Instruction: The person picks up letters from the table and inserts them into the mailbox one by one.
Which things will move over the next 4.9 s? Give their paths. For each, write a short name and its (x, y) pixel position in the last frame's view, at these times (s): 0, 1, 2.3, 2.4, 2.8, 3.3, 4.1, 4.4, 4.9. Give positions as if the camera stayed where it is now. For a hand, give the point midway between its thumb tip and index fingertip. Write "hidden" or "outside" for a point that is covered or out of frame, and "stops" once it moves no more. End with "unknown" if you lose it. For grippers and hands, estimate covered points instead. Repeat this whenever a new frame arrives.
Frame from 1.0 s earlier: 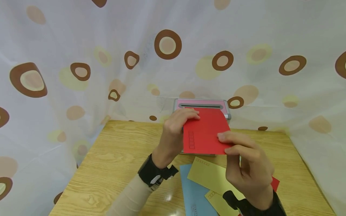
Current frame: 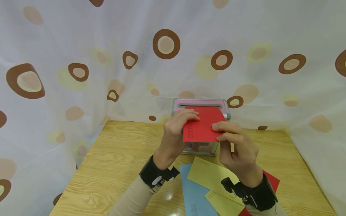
red envelope: (204, 124) (205, 122) (204, 120) (204, 121) (204, 120) stops
left hand: (201, 120) (198, 126) (205, 132) (204, 132) (203, 131) (204, 132) (205, 129) (203, 129) (202, 129)
right hand: (223, 134) (226, 131) (225, 128) (225, 127) (223, 126) (220, 126) (224, 118) (220, 126) (220, 128)

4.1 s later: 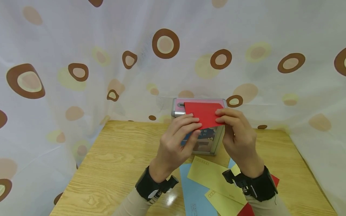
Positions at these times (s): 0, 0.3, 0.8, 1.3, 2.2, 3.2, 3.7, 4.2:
left hand: (204, 128) (202, 128) (201, 129) (200, 129) (200, 129) (196, 127) stops
right hand: (223, 117) (219, 125) (219, 127) (218, 127) (220, 129) (219, 128) stops

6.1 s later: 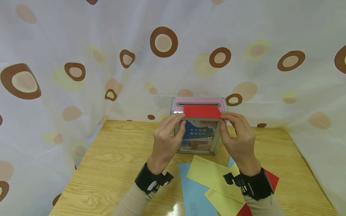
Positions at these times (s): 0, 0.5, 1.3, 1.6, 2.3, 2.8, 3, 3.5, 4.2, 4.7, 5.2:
left hand: (189, 119) (190, 118) (189, 117) (189, 117) (189, 116) (189, 116) (188, 115) (188, 114) (189, 113) stops
right hand: (223, 119) (224, 118) (224, 117) (224, 116) (223, 114) (221, 114) (221, 114) (221, 114) (219, 114) stops

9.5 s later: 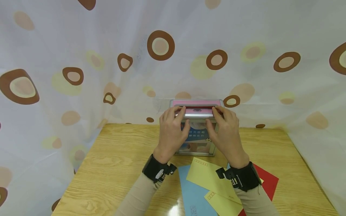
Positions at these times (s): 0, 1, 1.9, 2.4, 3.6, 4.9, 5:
yellow envelope: (215, 178) (215, 178) (215, 178) (215, 178) (211, 180) (199, 176) (197, 176)
left hand: (190, 114) (186, 146) (176, 173) (181, 178) (188, 180) (181, 166) (182, 166)
right hand: (212, 114) (218, 147) (237, 182) (214, 176) (209, 183) (212, 176) (212, 175)

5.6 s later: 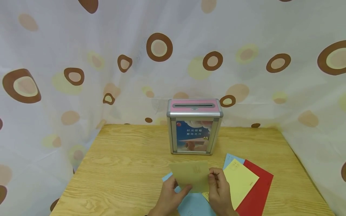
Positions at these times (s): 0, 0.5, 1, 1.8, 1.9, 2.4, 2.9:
yellow envelope: (192, 176) (196, 172) (195, 174) (193, 150) (195, 147) (199, 128) (201, 121)
left hand: (194, 176) (192, 180) (191, 181) (190, 152) (190, 147) (192, 129) (192, 119)
right hand: (211, 171) (210, 168) (208, 162) (205, 144) (206, 140) (213, 125) (219, 119)

